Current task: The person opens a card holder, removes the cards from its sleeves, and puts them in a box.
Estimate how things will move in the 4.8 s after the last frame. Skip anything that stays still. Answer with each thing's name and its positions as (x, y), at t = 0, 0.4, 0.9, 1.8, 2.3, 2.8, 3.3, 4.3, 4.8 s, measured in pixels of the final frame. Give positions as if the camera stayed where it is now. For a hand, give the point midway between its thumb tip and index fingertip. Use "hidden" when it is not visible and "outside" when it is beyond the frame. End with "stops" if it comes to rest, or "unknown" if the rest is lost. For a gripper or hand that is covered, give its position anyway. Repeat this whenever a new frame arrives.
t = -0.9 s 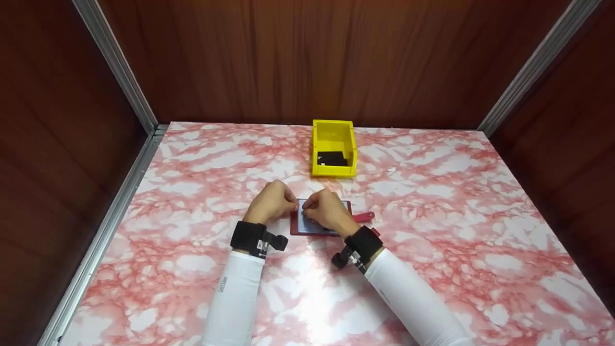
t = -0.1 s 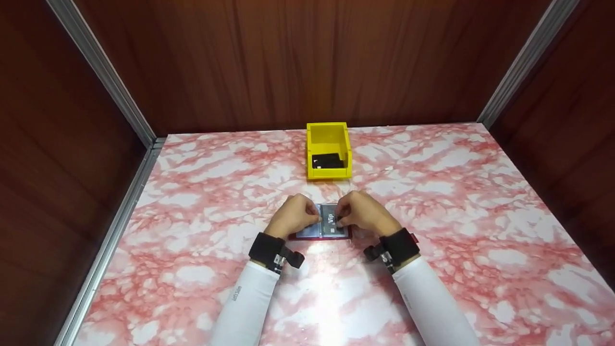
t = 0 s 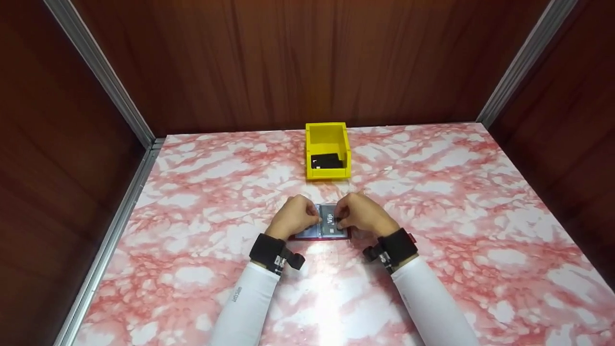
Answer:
black VIP card: (331, 220) (331, 220) (330, 220) (327, 220) (323, 218) (324, 218) (322, 218) (318, 216) (315, 215)

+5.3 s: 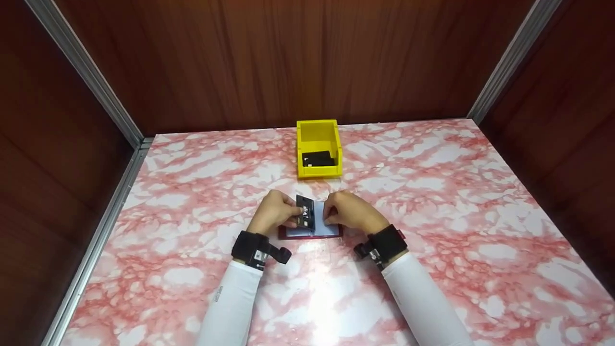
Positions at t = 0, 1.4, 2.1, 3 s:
black VIP card: (305, 212) (324, 159) stops
left hand: (305, 207) (325, 149) (326, 147) (325, 153)

